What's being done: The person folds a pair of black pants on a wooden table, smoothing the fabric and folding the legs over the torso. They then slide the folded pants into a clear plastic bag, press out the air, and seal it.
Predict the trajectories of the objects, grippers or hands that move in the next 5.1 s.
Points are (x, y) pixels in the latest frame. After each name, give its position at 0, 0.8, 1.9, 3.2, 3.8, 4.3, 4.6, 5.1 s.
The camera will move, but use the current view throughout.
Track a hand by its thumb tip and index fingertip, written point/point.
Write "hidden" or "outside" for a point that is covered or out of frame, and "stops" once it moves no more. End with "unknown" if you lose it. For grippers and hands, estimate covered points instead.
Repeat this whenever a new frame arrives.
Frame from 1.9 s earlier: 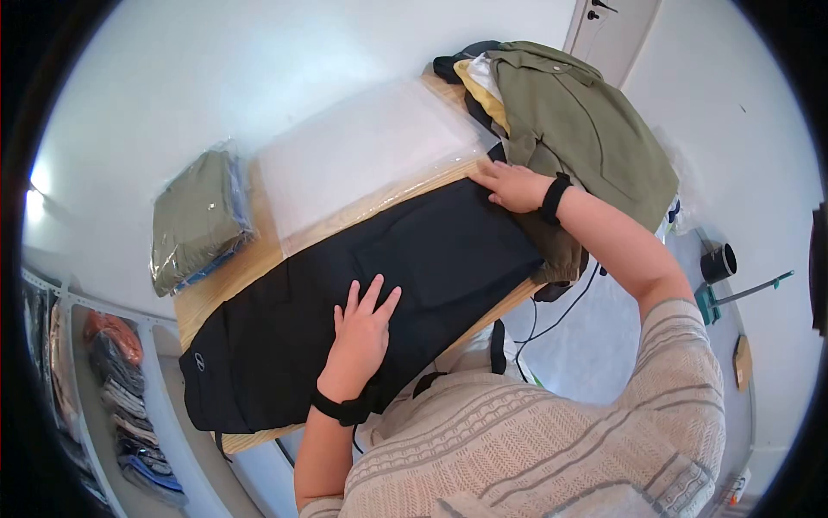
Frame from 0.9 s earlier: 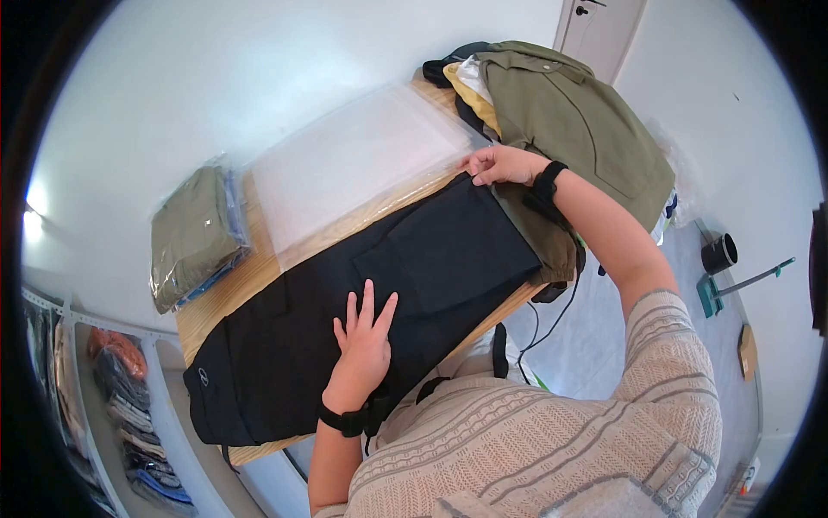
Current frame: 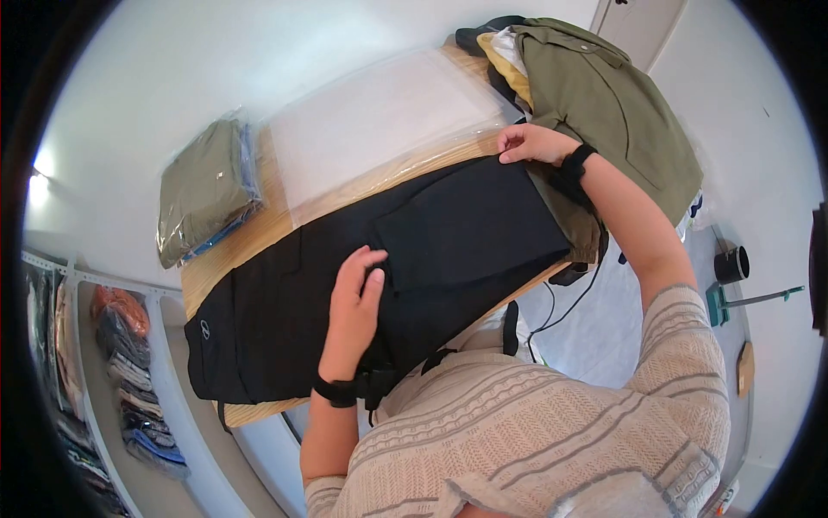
black pants: (362, 272) (373, 275) (378, 274) (384, 273) (362, 286) (365, 280) (373, 278) (384, 270)
left hand: (381, 278)/(385, 258) (397, 258)/(401, 245) (411, 270)/(413, 253) (409, 273)/(409, 251) (440, 363)/(427, 291) (490, 309)/(466, 239) (396, 367)/(391, 325) (393, 370)/(381, 330)
right hand: (500, 161)/(504, 159) (499, 168)/(517, 163) (565, 255)/(551, 209) (577, 265)/(572, 232) (559, 230)/(548, 217) (554, 157)/(547, 140) (568, 208)/(578, 173) (493, 266)/(463, 235)

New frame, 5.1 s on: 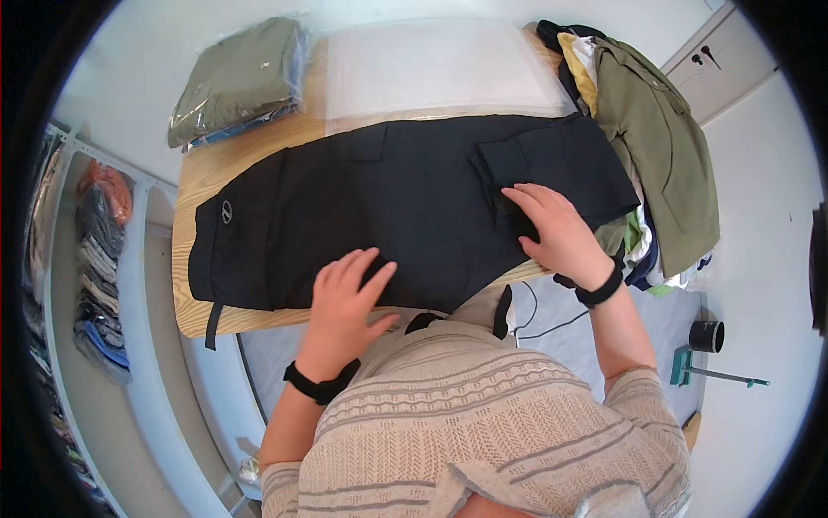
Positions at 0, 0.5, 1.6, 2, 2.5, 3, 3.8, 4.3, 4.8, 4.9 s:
black pants: (408, 210) (406, 195) (392, 194) (411, 190) stops
left hand: (390, 316)/(394, 267) (409, 273)/(405, 260) (334, 264)/(335, 257) (435, 265)/(455, 234) unknown
right hand: (523, 240)/(507, 199) (538, 190)/(537, 177) (487, 212)/(494, 205) (496, 219)/(500, 203) (555, 196)/(552, 174) (532, 202)/(515, 185) (554, 209)/(529, 172) (542, 209)/(517, 174) (583, 140)/(586, 126) (567, 153)/(569, 133)

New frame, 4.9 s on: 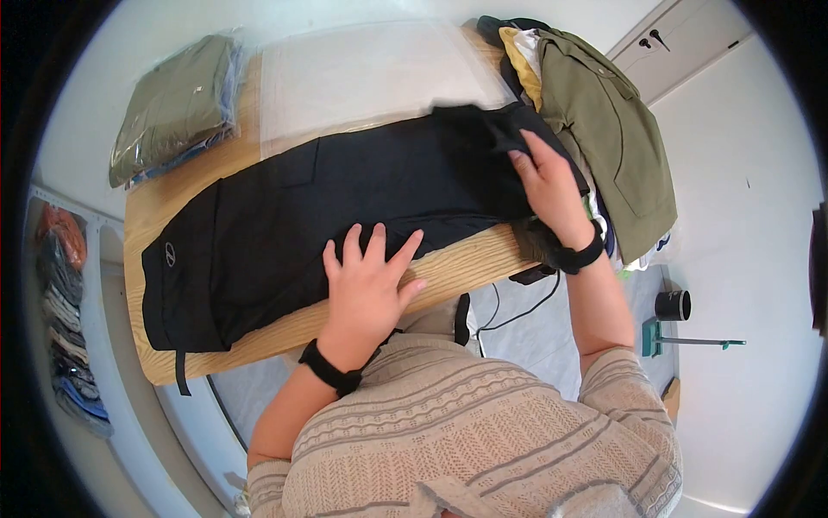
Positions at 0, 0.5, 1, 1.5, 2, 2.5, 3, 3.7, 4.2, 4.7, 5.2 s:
black pants: (356, 207) (356, 206) (357, 204) (363, 204) (354, 202) (355, 204) (353, 209) (355, 208) (326, 213) (322, 213) (341, 204)
left hand: (416, 282)/(414, 236) (429, 274)/(421, 228) (427, 274)/(423, 232) (428, 276)/(425, 232) (429, 277)/(428, 231) (428, 274)/(426, 229) (428, 274)/(423, 230) (427, 274)/(422, 224) (368, 295)/(358, 245) (368, 279)/(372, 221) (365, 276)/(370, 222)
right hand: (512, 155)/(513, 132) (454, 224)/(443, 183) (439, 233)/(430, 192) (520, 120)/(504, 101) (507, 114)/(503, 110) (472, 217)/(461, 175) (447, 210)/(443, 186) (456, 201)/(436, 165) (471, 233)/(463, 189) (488, 134)/(483, 119) (538, 175)/(522, 150)

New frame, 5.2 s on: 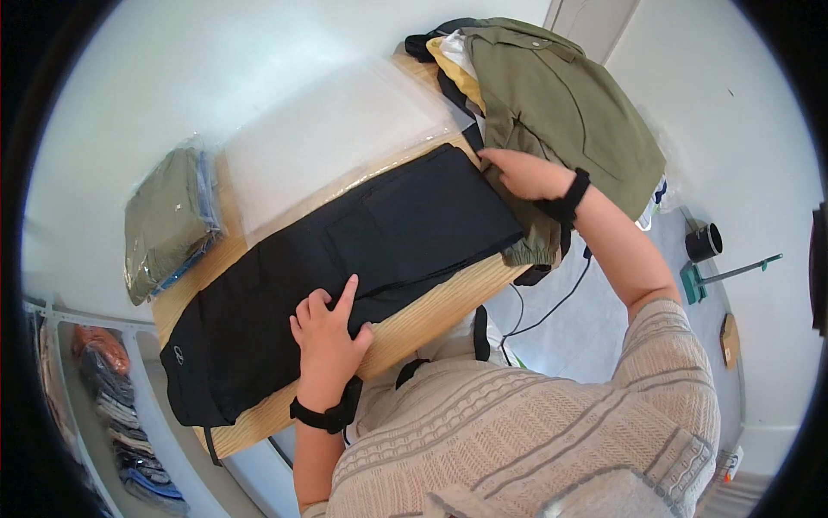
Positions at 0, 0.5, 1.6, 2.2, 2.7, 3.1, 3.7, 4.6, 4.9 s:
black pants: (323, 275) (321, 277) (310, 285) (304, 290) (305, 292) (253, 328) (255, 335) (254, 330) (289, 310)
left hand: (364, 329)/(353, 282) (350, 333)/(341, 286) (348, 318)/(337, 281) (347, 318)/(341, 285) (393, 290)/(380, 253) (392, 324)/(380, 288) (388, 314)/(386, 289) (390, 317)/(380, 305) (341, 350)/(323, 315)
right hand: (503, 179)/(479, 160) (497, 248)/(466, 213) (471, 254)/(466, 221) (466, 221)/(459, 211) (442, 167)/(436, 143) (262, 360)/(234, 316) (360, 334)/(328, 289) (254, 273)/(243, 272) (424, 171)/(425, 158)

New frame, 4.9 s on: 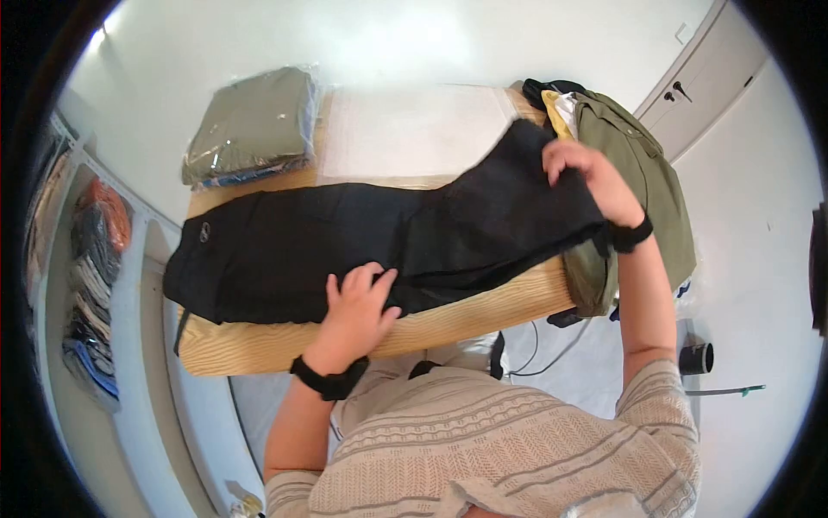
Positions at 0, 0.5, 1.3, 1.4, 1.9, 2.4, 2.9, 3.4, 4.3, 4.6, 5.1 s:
black pants: (382, 253) (387, 253) (384, 250) (382, 249) (405, 253) (405, 253) (404, 252) (413, 248) (419, 254) (421, 249) (360, 255)
right hand: (550, 192)/(556, 183) (559, 231)/(549, 217) (531, 210)/(539, 208) (531, 211)/(540, 211) (566, 244)/(554, 212) (564, 303)/(553, 264) (566, 297)/(547, 266) (564, 286)/(575, 264) (595, 257)/(589, 244) (579, 249)/(575, 238) (420, 275)/(403, 240)

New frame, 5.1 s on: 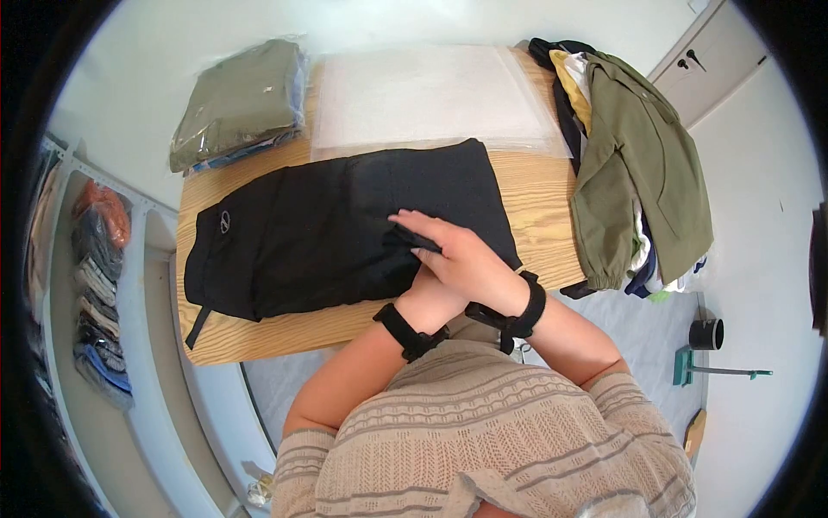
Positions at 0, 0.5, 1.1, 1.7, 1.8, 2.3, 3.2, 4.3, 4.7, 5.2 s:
black pants: (356, 229) (344, 232) (346, 230) (346, 230) (346, 230) (352, 230) (336, 235) (423, 217) (421, 226) (419, 236)
left hand: (481, 269)/(482, 239) (406, 305)/(422, 278) (349, 244)/(338, 208) (337, 248)/(336, 227) (340, 248)/(340, 228) (345, 250)/(343, 229) (206, 289)/(202, 289) (404, 308)/(405, 252) (356, 307)/(396, 272) (348, 275)/(327, 237)
right hand: (422, 249)/(402, 211) (408, 256)/(381, 220) (397, 304)/(370, 268) (458, 262)/(448, 215) (459, 267)/(447, 219) (460, 154)/(453, 138) (398, 301)/(376, 267) (425, 320)/(416, 300) (480, 201)/(490, 200) (473, 230)/(511, 186)

